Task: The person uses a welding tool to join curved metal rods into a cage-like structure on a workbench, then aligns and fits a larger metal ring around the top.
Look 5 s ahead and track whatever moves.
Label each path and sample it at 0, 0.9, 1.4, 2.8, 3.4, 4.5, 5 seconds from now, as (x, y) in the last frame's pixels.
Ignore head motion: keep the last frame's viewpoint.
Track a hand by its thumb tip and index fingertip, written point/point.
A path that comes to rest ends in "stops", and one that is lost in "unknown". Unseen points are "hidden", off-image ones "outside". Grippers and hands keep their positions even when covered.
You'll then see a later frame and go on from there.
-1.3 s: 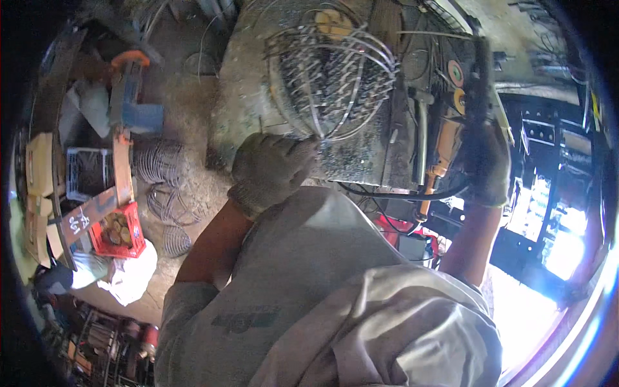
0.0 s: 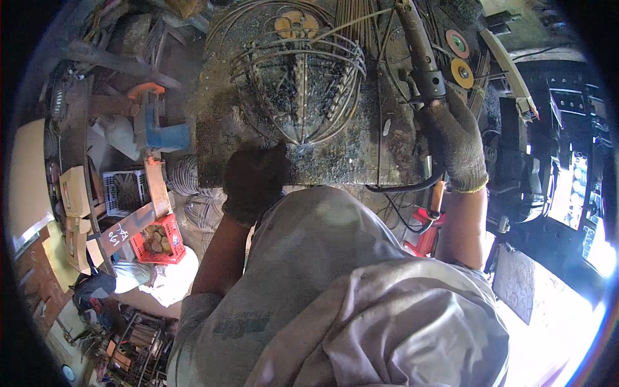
right hand: (433, 98)/(426, 86) (426, 101)/(418, 90) (434, 106)/(428, 94) (427, 109)/(423, 90) (429, 108)/(428, 91) (425, 103)/(418, 85) (433, 105)/(424, 87)

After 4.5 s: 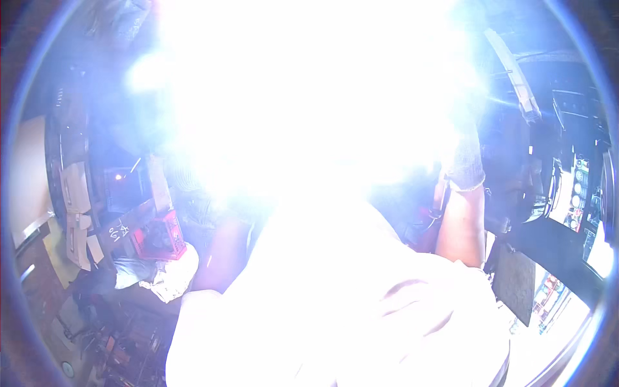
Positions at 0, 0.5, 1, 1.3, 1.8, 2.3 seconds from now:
welding electrode holder: hidden hidden (429, 63) (422, 59) (417, 58) (413, 58)
right hand: (432, 106)/(425, 88) (440, 108)/(431, 90) (432, 107)/(431, 83) (424, 103)/(425, 78) (418, 107)/(420, 80) (427, 105)/(422, 89)

